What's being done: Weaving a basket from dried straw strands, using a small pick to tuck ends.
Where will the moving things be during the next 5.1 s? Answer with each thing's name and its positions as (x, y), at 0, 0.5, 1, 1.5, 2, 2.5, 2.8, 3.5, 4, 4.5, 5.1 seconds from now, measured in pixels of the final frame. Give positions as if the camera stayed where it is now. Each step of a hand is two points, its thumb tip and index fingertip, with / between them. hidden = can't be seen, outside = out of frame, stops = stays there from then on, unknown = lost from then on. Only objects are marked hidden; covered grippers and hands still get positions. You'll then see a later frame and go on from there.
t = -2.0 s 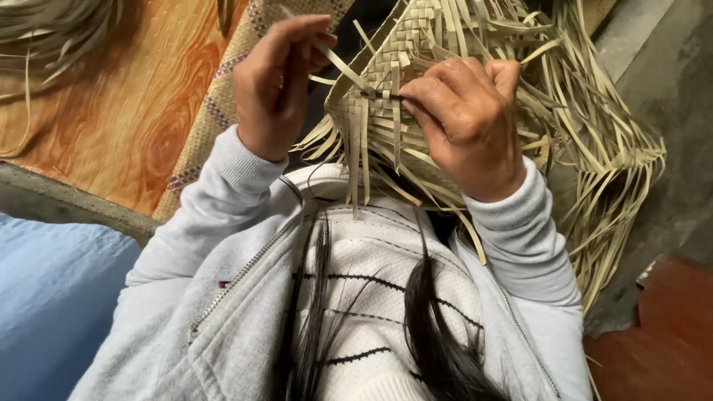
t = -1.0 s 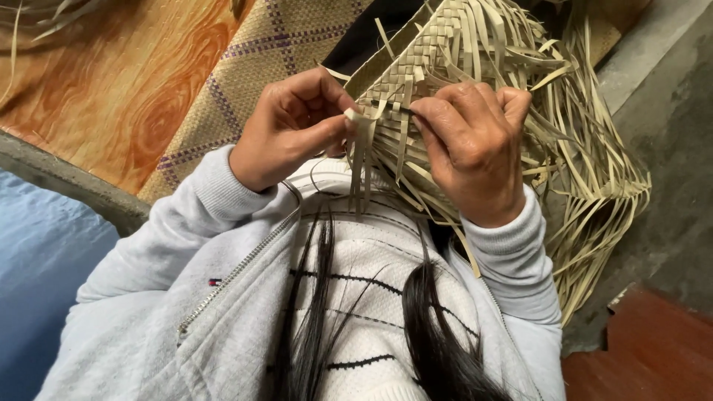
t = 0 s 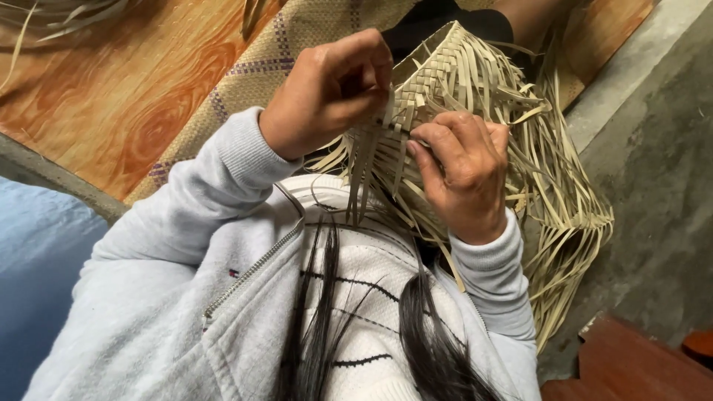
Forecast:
small black-handled metal pick: (405, 133) (404, 129) (406, 128) (410, 129) (411, 127) (405, 129) (407, 128) (417, 122) stops
left hand: (385, 98)/(384, 86) (368, 123)/(346, 79) (363, 144)/(348, 130) (365, 135)/(375, 129) (379, 130)/(372, 115) (380, 126)/(377, 119) (380, 124)/(379, 117) (390, 121)/(386, 108) (388, 119)/(386, 112) (393, 126)/(390, 115) (388, 120)/(384, 110)
right hand: (409, 137)/(416, 133) (408, 135)/(415, 133) (411, 134)/(417, 129) (414, 134)/(419, 131) (418, 130)/(420, 130) (413, 134)/(414, 131) (415, 133)/(417, 129) (423, 125)/(424, 123) stops

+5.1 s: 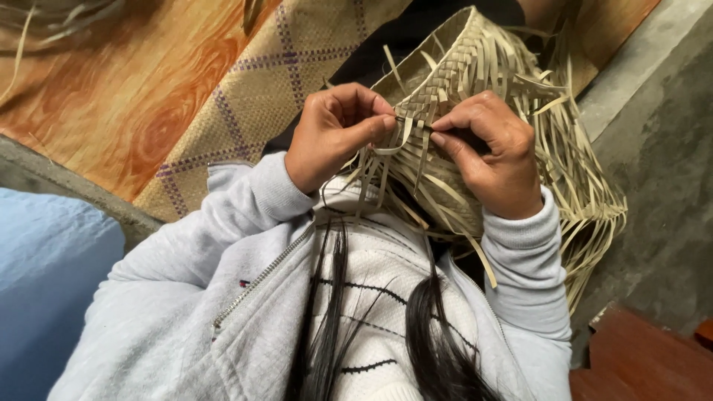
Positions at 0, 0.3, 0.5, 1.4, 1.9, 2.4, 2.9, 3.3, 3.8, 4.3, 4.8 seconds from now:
woven straw basket: (451, 100) (458, 103) (459, 101) (464, 109) (466, 111) (466, 117) (458, 107) (457, 104) (460, 106) (454, 106) (453, 104)
small black-handled metal pick: (427, 127) (434, 130) (436, 127) (435, 134) (433, 142) (425, 152) (426, 151) (424, 150) (481, 162) (429, 136) (469, 140)
left hand: (395, 124)/(391, 113) (408, 125)/(404, 114) (410, 127)/(405, 114) (404, 140)/(412, 117) (432, 122)/(426, 143) (403, 150)/(408, 153) (405, 139)/(402, 152) (401, 139)/(393, 150) (399, 129)/(400, 142) (402, 117)/(404, 133) (405, 129)/(402, 103)
right hand: (435, 130)/(436, 129) (443, 131)/(443, 128) (443, 132)/(445, 129) (447, 141)/(444, 135) (447, 146)/(443, 138) (441, 156)/(434, 149) (445, 158)/(433, 149) (451, 168)/(431, 145) (476, 172)/(436, 139) (458, 150)/(439, 133) (500, 161)/(480, 134)

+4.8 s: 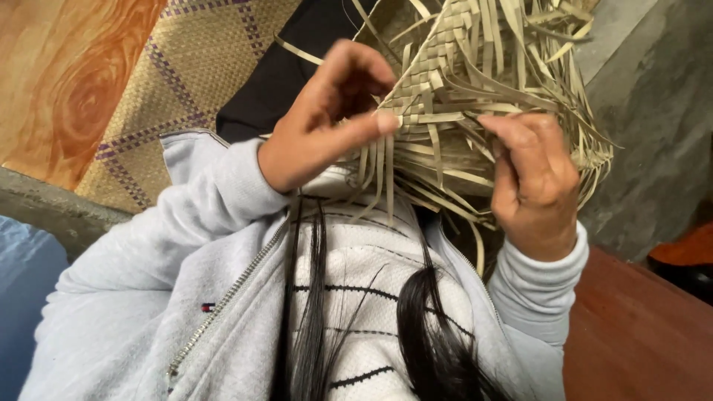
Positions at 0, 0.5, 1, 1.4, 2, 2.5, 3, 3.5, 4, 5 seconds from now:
woven straw basket: (457, 89) (469, 92) (466, 87) (451, 86) (471, 91) (468, 92) (470, 92) (475, 102) (474, 101) (479, 104)
small black-handled metal pick: (472, 118) (476, 134) (481, 151) (484, 167) hidden hidden (471, 162) (486, 169) (499, 174) (488, 155)
left hand: (391, 124)/(386, 85) (417, 120)/(408, 110) (404, 138)/(394, 115) (398, 151)/(387, 96) (385, 164)/(414, 85) (406, 150)/(420, 115) (404, 152)/(422, 114) (400, 156)/(418, 121) (410, 156)/(417, 126) (418, 154)/(419, 136)
right hand: (508, 142)/(488, 113) (452, 138)/(456, 134) (470, 145)/(482, 140) (443, 145)/(420, 137) (426, 147)/(418, 143) (425, 148)/(435, 144) (423, 151)/(438, 154) (459, 159)/(476, 141) (456, 153)/(469, 165) (459, 147)/(471, 159)

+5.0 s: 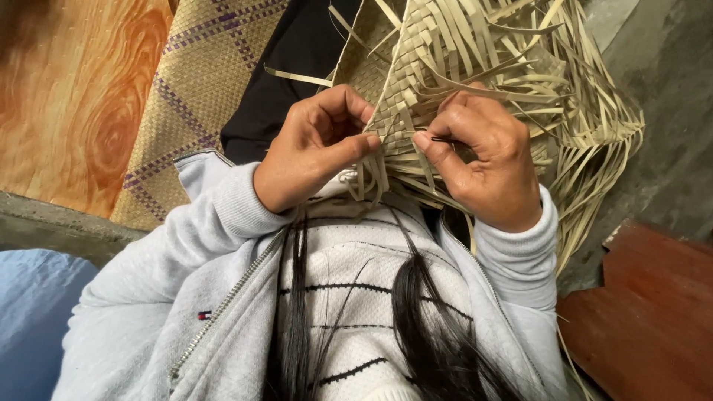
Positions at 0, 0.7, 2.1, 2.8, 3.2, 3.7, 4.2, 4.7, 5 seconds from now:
small black-handled metal pick: (448, 140) (458, 145) (449, 137) (472, 133) (480, 132) (508, 134) (477, 104) (477, 100) (479, 106)
left hand: (375, 148)/(374, 130) (376, 144)/(373, 127) (411, 152)/(385, 138) (415, 158)/(382, 147) (390, 135)/(380, 147) (395, 147)/(388, 140) (383, 112)/(386, 109) (390, 107)/(390, 106) (403, 111)/(382, 108)
right hand: (418, 136)/(432, 147) (418, 137)/(434, 148) (420, 127)/(437, 150) (442, 118)/(454, 145) (448, 125)/(460, 144) (469, 116)/(467, 126) (446, 99)/(457, 111) (447, 98)/(455, 109) (443, 103)/(455, 112)

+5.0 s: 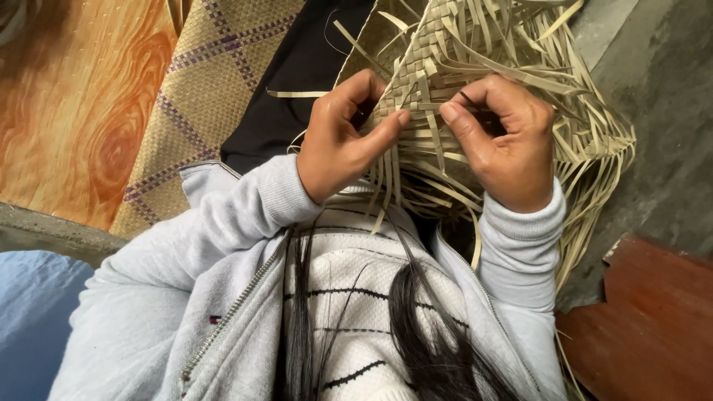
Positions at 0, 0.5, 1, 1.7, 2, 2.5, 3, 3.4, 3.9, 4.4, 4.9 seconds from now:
woven straw basket: (435, 89) (440, 88) (438, 88) (441, 92) (443, 86) (442, 82) (443, 84) (447, 85) (457, 93) stops
small black-handled metal pick: (479, 111) (491, 120) (485, 130) (487, 165) (454, 131) (432, 135) (494, 135) (484, 131) hidden hidden hidden
left hand: (406, 115)/(386, 112) (398, 125)/(398, 116) (390, 122)/(386, 115) (401, 136)/(398, 121) (399, 131)/(399, 121) (388, 119)/(395, 123) (385, 102)/(392, 115) (409, 123)/(401, 132) (402, 102)/(411, 117) (397, 93)/(419, 54) (416, 116)/(438, 89)
right hand: (445, 108)/(456, 117) (451, 110)/(464, 119) (447, 116)/(453, 126) (452, 127)/(458, 126) (423, 98)/(427, 108) (415, 103)/(421, 114) (457, 102)/(460, 105) (449, 118)/(456, 117) (630, 152)/(662, 120) (482, 155)/(475, 152) (483, 77)/(512, 79)

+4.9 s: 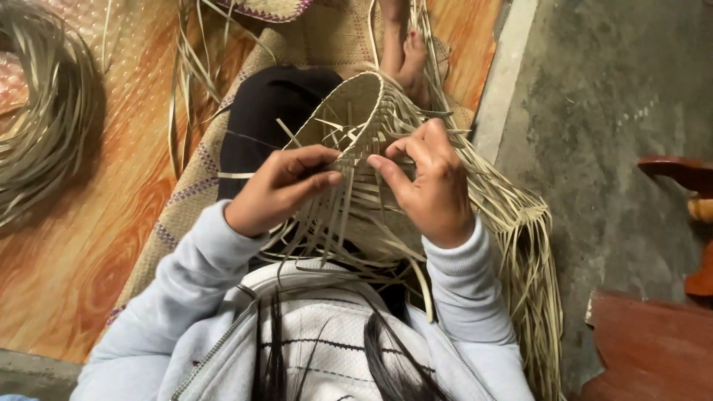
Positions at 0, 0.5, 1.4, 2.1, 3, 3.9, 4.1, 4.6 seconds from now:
woven straw basket: (362, 167) (346, 162) (347, 164) (363, 174) (357, 174) (357, 172) stops
small black-handled metal pick: hidden (425, 238) hidden (465, 243) hidden (462, 238) (453, 232) (452, 232)
left hand: (344, 181)/(355, 168) (338, 148)/(340, 152) (359, 152)/(332, 151) (331, 181)/(346, 156) (342, 192)/(345, 180) (347, 174)/(337, 199) stops
right hand: (374, 156)/(391, 155) (428, 199)/(405, 193) (363, 176)/(372, 187) (490, 223)/(488, 224) (405, 205)/(389, 189) (409, 201)/(382, 183) (403, 201)/(375, 183) (400, 200)/(373, 184)

